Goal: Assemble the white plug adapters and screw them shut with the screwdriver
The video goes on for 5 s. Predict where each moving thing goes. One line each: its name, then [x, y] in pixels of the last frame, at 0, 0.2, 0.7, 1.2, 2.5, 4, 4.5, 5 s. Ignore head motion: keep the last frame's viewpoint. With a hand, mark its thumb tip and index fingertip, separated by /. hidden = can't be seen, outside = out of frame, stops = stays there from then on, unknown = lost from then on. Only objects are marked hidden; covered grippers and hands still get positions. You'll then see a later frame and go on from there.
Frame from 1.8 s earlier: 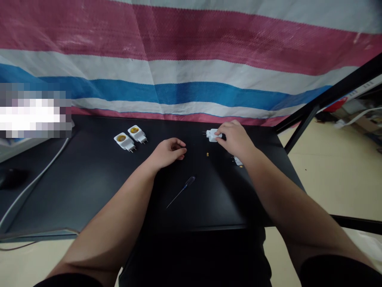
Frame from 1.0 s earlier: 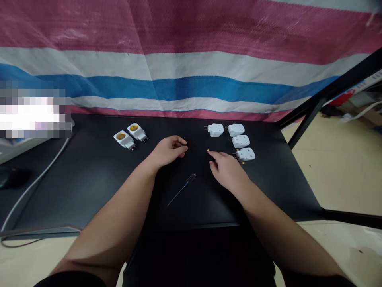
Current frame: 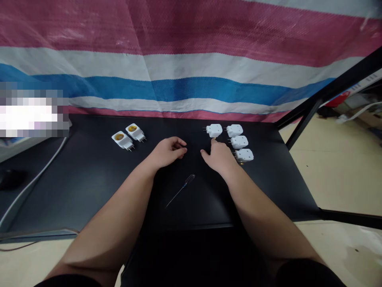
white plug adapter with brass socket: [135, 132] [135, 132] [148, 132] [173, 139] [197, 163] [199, 169] stops
small screwdriver: [183, 187] [183, 187] [183, 187] [201, 160] [201, 149] [199, 155] [196, 155] [200, 155]
left hand: [187, 150]/[186, 146] [181, 144]/[181, 141] [147, 135]/[151, 127] [177, 141]/[171, 137] [195, 169]/[201, 160] [194, 173]/[202, 165] unknown
right hand: [203, 150]/[210, 145] [201, 152]/[205, 143] [190, 184]/[183, 174] [200, 162]/[201, 156] [197, 144]/[199, 143] [197, 150]/[198, 145] [194, 155]/[195, 146] [205, 146]/[199, 149]

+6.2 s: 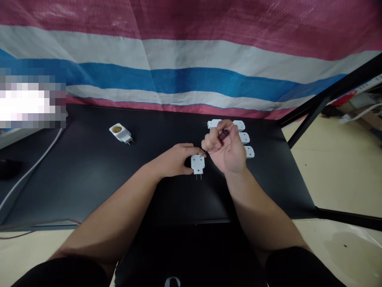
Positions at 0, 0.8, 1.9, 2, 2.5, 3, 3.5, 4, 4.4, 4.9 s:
small screwdriver: [215, 143] [206, 149] [208, 146] [206, 151] [209, 144] [206, 149] [207, 148] [206, 147] [204, 153] [208, 148]
right hand: [234, 120]/[219, 131] [207, 142]/[214, 140] [215, 133]/[209, 135] [214, 134]/[213, 135] [216, 131]/[201, 134] [212, 135]/[201, 139] [212, 133]/[208, 138] [211, 135]/[206, 137] [212, 140]/[207, 139] [220, 131]/[210, 142]

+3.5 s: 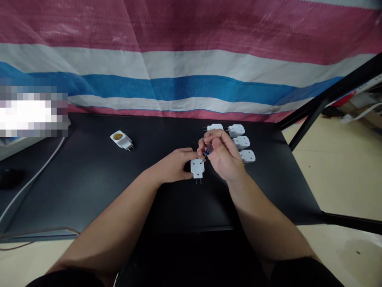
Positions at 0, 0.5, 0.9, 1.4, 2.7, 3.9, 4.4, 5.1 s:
small screwdriver: [207, 153] [206, 153] [203, 159] [207, 154] [204, 161] [205, 157] stops
right hand: [212, 138]/[208, 144] [211, 141]/[206, 142] [212, 145]/[207, 145] [219, 137]/[210, 147] [195, 161]/[197, 160] [212, 151]/[202, 150] [210, 156]/[203, 153] [218, 141]/[204, 160]

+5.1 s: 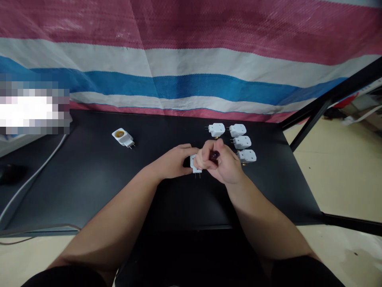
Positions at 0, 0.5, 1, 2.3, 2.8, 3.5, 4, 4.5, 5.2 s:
white plug adapter with brass socket: [195, 164] [196, 164] [180, 137] [190, 148] [183, 140] [191, 145] [192, 146] [189, 139] [192, 144]
white adapter back cover: hidden hidden hidden [194, 145] [200, 141] [194, 161] stops
small screwdriver: [211, 157] [213, 153] [199, 168] [160, 183] stops
left hand: [196, 169]/[200, 165] [195, 169]/[201, 163] [179, 146]/[184, 126] [196, 160]/[193, 146] [189, 149]/[182, 136] [195, 156]/[190, 141] [192, 153]/[184, 144] [190, 148]/[185, 133] [196, 156]/[194, 137]
right hand: [221, 141]/[206, 159] [231, 127]/[212, 150] [188, 149]/[190, 150] [194, 155]/[192, 143] [197, 150]/[199, 139] [198, 148]/[196, 142] [198, 147]/[195, 143] [197, 147]/[199, 145] [199, 145]/[198, 144]

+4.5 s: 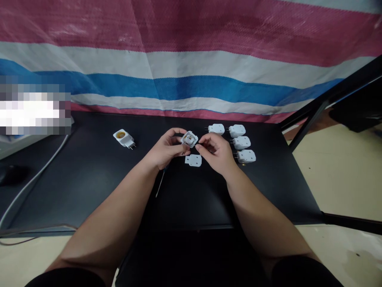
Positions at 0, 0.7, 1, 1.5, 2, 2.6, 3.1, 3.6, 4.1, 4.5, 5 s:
left hand: [191, 148]/[186, 133] [196, 156]/[194, 137] [194, 154]/[189, 136] [196, 155]/[191, 137] [195, 153]/[189, 138] [193, 145]/[187, 137] [198, 150]/[191, 140] [195, 149]/[192, 139] [193, 146]/[186, 135] [195, 148]/[189, 137] [195, 148]/[191, 139]
right hand: [197, 147]/[199, 145] [199, 145]/[198, 145] [201, 144]/[201, 146] [199, 144]/[197, 144] [199, 145]/[199, 146] [201, 144]/[204, 147] [198, 145]/[198, 146] [195, 144]/[204, 145] [196, 145]/[198, 139] [200, 143]/[197, 137] [198, 143]/[201, 140]

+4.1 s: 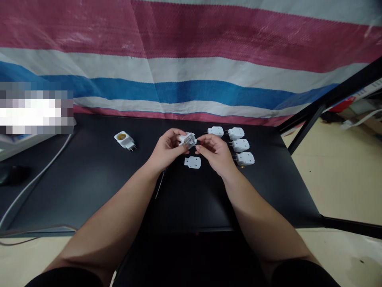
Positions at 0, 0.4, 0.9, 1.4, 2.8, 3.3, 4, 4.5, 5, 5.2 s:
white plug adapter with brass socket: [189, 140] [190, 143] [191, 146] [191, 147] [191, 155] [191, 154] [216, 144] stops
white adapter back cover: [193, 163] [193, 163] [193, 163] [193, 163] [191, 152] [191, 152] hidden hidden hidden hidden
small brass piece: hidden hidden hidden hidden hidden hidden [207, 151] [206, 150] [215, 152] [217, 151]
left hand: [192, 148]/[185, 137] [193, 150]/[188, 139] [194, 150]/[190, 141] [195, 157]/[191, 143] [190, 161]/[192, 151] [191, 161]/[191, 151] [189, 160]/[192, 147] [189, 160]/[192, 149] stops
right hand: [195, 146]/[197, 141] [198, 145]/[196, 139] [197, 145]/[200, 142] [195, 146]/[203, 147] [193, 157]/[190, 153] [192, 159]/[190, 156] [219, 149]/[216, 143] [208, 161]/[205, 151] [211, 164]/[214, 152] [212, 165]/[216, 153]

